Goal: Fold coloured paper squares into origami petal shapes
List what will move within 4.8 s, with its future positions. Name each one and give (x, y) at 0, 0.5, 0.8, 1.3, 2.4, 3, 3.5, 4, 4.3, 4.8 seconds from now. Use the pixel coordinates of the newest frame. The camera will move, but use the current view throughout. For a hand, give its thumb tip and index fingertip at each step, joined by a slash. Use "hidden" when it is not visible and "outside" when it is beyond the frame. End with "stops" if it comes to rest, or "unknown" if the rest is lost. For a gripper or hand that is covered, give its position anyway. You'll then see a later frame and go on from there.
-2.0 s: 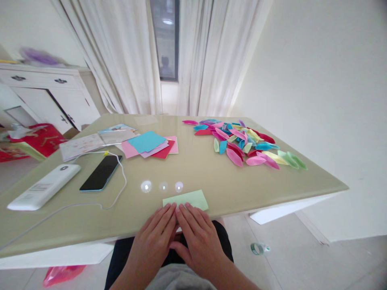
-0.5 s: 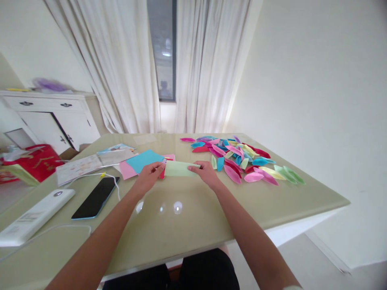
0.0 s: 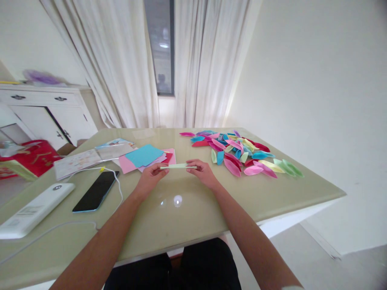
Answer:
light green paper square: (178, 167) (181, 170) (180, 177) (178, 190) (180, 157) (175, 160) (172, 177) (173, 167) (169, 167) (174, 172)
left hand: (171, 169)/(169, 168) (175, 175)/(174, 170) (182, 179)/(183, 179) (185, 179)/(190, 182) (134, 153)/(153, 153) (148, 155)/(162, 158) (163, 160)/(170, 166) (171, 167)/(171, 165) (170, 167)/(169, 165) (173, 170)/(163, 155)
right hand: (186, 169)/(186, 167) (189, 166)/(190, 165) (186, 167)/(188, 158) (184, 170)/(180, 176) (191, 162)/(189, 166) (185, 166)/(183, 171) (177, 178)/(175, 188) (179, 173)/(178, 181) (180, 173)/(176, 177) (184, 168)/(182, 167)

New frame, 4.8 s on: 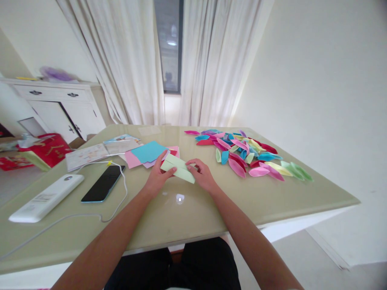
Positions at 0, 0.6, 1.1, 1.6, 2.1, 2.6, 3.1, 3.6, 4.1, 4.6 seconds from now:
light green paper square: (178, 169) (182, 168) (183, 168) (181, 168) (184, 169) (185, 180) (182, 180) (183, 208) stops
left hand: (177, 167)/(168, 152) (173, 163)/(171, 153) (173, 163)/(168, 166) (172, 168)/(174, 160) (171, 172)/(174, 156) (184, 190)/(187, 180) (185, 198)/(193, 198) (176, 251)/(185, 232) (175, 235)/(180, 237) (177, 226)/(180, 227)
right hand: (188, 166)/(186, 164) (188, 167)/(188, 164) (186, 172)/(185, 161) (187, 170)/(186, 160) (196, 160)/(194, 158) (193, 172)/(192, 165) (194, 191)/(189, 189) (191, 243)/(186, 233) (194, 241)/(187, 235) (194, 244)/(184, 234)

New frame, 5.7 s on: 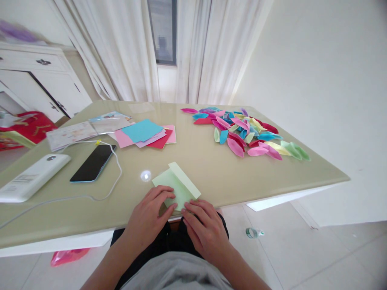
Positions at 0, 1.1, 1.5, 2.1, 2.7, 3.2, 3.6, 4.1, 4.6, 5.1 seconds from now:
light green paper square: (177, 187) (176, 187) (176, 187) (165, 190) (167, 193) (166, 193) stops
left hand: (173, 203)/(175, 199) (174, 202)/(175, 190) (170, 204)/(173, 191) (159, 225)/(169, 209) (157, 224)/(168, 210) (155, 227)/(167, 219) (159, 227)/(168, 221) (159, 227)/(168, 221) (159, 223)/(168, 219) (160, 221)/(168, 217)
right hand: (189, 220)/(181, 213) (190, 221)/(180, 213) (190, 221)/(180, 214) (181, 203)/(185, 185) (175, 219)/(169, 212) (173, 208)/(175, 212) (173, 208)/(176, 209) (174, 208)/(176, 210) (174, 208)/(176, 209) (180, 218)/(170, 214)

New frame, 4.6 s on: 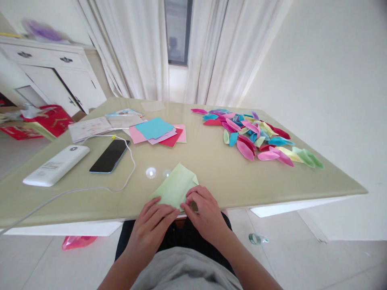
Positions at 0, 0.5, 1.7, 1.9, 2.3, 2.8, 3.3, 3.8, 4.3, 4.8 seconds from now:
left hand: (171, 217)/(179, 214) (171, 216)/(180, 213) (176, 212)/(180, 211) (176, 213)/(180, 212) (171, 214)/(179, 214) (171, 213)/(174, 217) (167, 216)/(177, 214) (168, 217)/(179, 213) (170, 216)/(179, 213) (164, 214)/(166, 200)
right hand: (184, 204)/(187, 206) (190, 215)/(181, 210) (187, 221)/(179, 210) (188, 221)/(179, 211) (191, 220)/(181, 210) (192, 219)/(184, 209) (193, 218)/(185, 208) (191, 217)/(184, 206) (188, 217)/(183, 200) (187, 218)/(184, 203)

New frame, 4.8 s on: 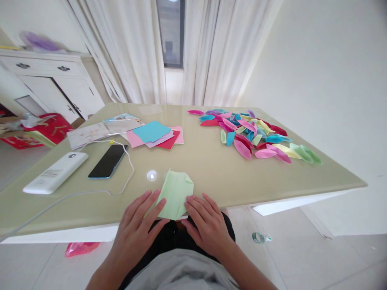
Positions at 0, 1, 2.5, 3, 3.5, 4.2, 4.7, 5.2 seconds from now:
light green paper square: (175, 194) (172, 192) (177, 186) (177, 186) (176, 186) (176, 188) stops
left hand: (162, 217)/(164, 203) (154, 217)/(163, 212) (167, 203)/(166, 204) (168, 202)/(167, 204) (165, 197)/(166, 192) (166, 216)/(174, 205) (165, 218)/(174, 215) (165, 219)/(175, 215)
right hand: (186, 220)/(182, 205) (181, 215)/(187, 190) (179, 218)/(170, 212) (180, 217)/(172, 213) (180, 217)/(172, 213) (188, 210)/(194, 190) (184, 216)/(180, 213) (181, 206)/(183, 210)

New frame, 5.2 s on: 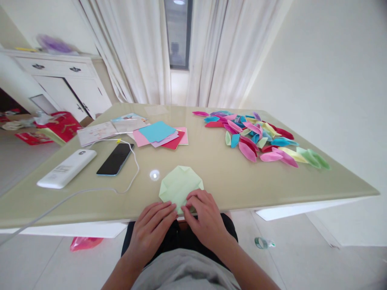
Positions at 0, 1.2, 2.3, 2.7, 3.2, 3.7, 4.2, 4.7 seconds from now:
light green paper square: (181, 189) (181, 189) (182, 189) (181, 197) (176, 191) (177, 194) (182, 158) (192, 146)
left hand: (170, 218)/(179, 214) (171, 217)/(180, 212) (172, 213)/(181, 210) (162, 217)/(168, 214) (157, 194)/(156, 198) (166, 193)/(162, 189) (177, 155)/(176, 154) (186, 145)/(187, 148)
right hand: (185, 206)/(187, 209) (189, 216)/(182, 212) (191, 214)/(185, 212) (193, 228)/(197, 205) (193, 185)/(194, 194) (190, 187)/(192, 185) (192, 155)/(195, 161) (203, 139)/(202, 142)

